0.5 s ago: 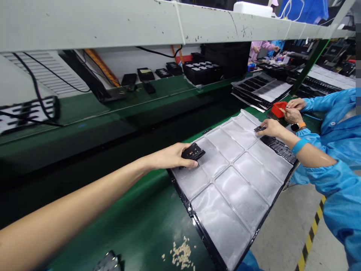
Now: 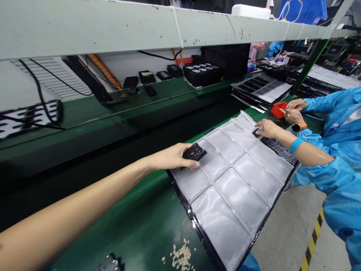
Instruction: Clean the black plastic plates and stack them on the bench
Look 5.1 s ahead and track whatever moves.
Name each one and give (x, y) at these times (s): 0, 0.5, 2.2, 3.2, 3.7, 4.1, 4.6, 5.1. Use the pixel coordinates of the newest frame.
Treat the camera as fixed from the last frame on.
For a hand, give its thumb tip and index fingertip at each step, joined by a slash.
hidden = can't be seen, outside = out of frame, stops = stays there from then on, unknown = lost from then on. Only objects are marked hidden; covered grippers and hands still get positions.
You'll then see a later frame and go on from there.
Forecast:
stack of black plastic plates: (195, 153) (211, 146) (257, 126) (257, 129) stops
left hand: (202, 166)/(194, 162) (216, 161)/(209, 154) (258, 135)/(251, 127) unknown
right hand: (255, 133)/(255, 129) (253, 135)/(253, 131) (261, 131)/(258, 128) (263, 130)/(259, 129) (263, 128)/(260, 126) (264, 128)/(260, 126) (264, 128)/(259, 126) (257, 131)/(254, 128)

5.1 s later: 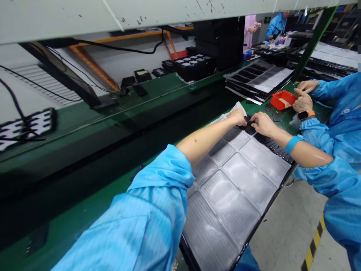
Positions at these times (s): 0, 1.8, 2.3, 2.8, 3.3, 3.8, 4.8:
right hand: (252, 126)/(249, 123) (261, 124)/(255, 124) unknown

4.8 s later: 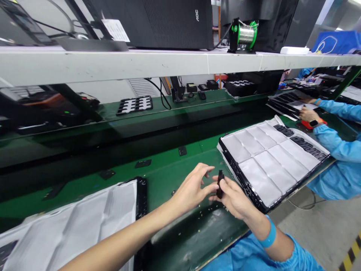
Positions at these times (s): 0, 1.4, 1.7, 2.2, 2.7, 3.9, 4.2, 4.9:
bunch of black plastic plates: hidden (230, 200) (224, 203) (253, 185) (295, 166) (312, 175) (309, 172) (307, 158)
black plastic plate: hidden (192, 208) (203, 198) (247, 166) (303, 144) hidden hidden hidden
left hand: (215, 185)/(217, 172) (188, 214)/(192, 207) (205, 202)/(203, 201) (257, 172)/(245, 164) (316, 152)/(301, 152) unknown

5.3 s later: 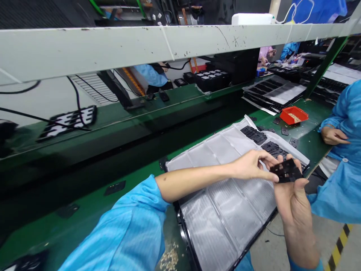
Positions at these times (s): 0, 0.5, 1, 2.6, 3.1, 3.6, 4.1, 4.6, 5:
bunch of black plastic plates: (287, 171) (287, 189) (279, 169) (245, 130) stops
black plastic plate: outside outside outside outside outside outside outside outside (29, 231)
left hand: (280, 179)/(277, 164) (245, 134)/(243, 126) (267, 149)/(264, 144) (238, 127)/(238, 128) (162, 183)/(167, 180) (14, 270)/(23, 262) outside/(111, 256) outside (70, 219)/(69, 214)
right hand: (305, 175)/(298, 162) (299, 188)/(291, 172) (287, 167)/(285, 159) (279, 194)/(279, 188) (261, 182)/(257, 173) outside outside outside outside

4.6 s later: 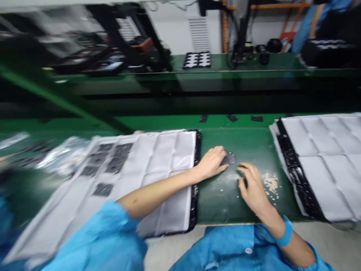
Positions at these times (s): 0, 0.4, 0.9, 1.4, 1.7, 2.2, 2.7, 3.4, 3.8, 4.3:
black plastic plate: (204, 118) (207, 117) (212, 116) (216, 115) (232, 124) (243, 142) (240, 143) (243, 148) (279, 191) (255, 194)
left hand: (226, 166)/(223, 161) (216, 121)/(209, 119) (217, 115)/(208, 119) (223, 116)/(214, 119) (242, 123)/(228, 127) (250, 147)/(239, 148) (246, 148)/(236, 149) (251, 153)/(240, 155) (270, 189)/(273, 194) (253, 194)/(248, 191)
right hand: (242, 178)/(235, 171) (242, 182)/(238, 185) (241, 183)/(240, 188) (245, 189)/(243, 194) (246, 191)/(241, 190) outside outside outside (290, 205)/(270, 188) (259, 197)/(251, 187)

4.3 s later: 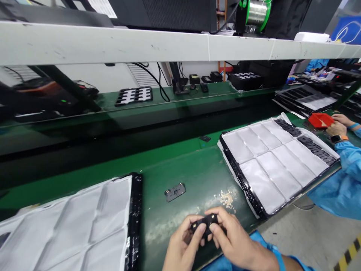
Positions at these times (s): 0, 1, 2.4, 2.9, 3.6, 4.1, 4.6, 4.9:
black plastic plate: (205, 224) (195, 214) (200, 217) (209, 206) (207, 209) (207, 211) (207, 216) (207, 214)
left hand: (203, 225)/(204, 223) (189, 217)/(194, 224) (197, 220)/(202, 225) (212, 213)/(212, 209) (199, 212)/(201, 220) (198, 208)/(201, 221) (198, 214)/(200, 225) (199, 216)/(200, 227)
right hand: (209, 226)/(203, 217) (201, 205)/(199, 209) (208, 211)/(204, 214) unknown

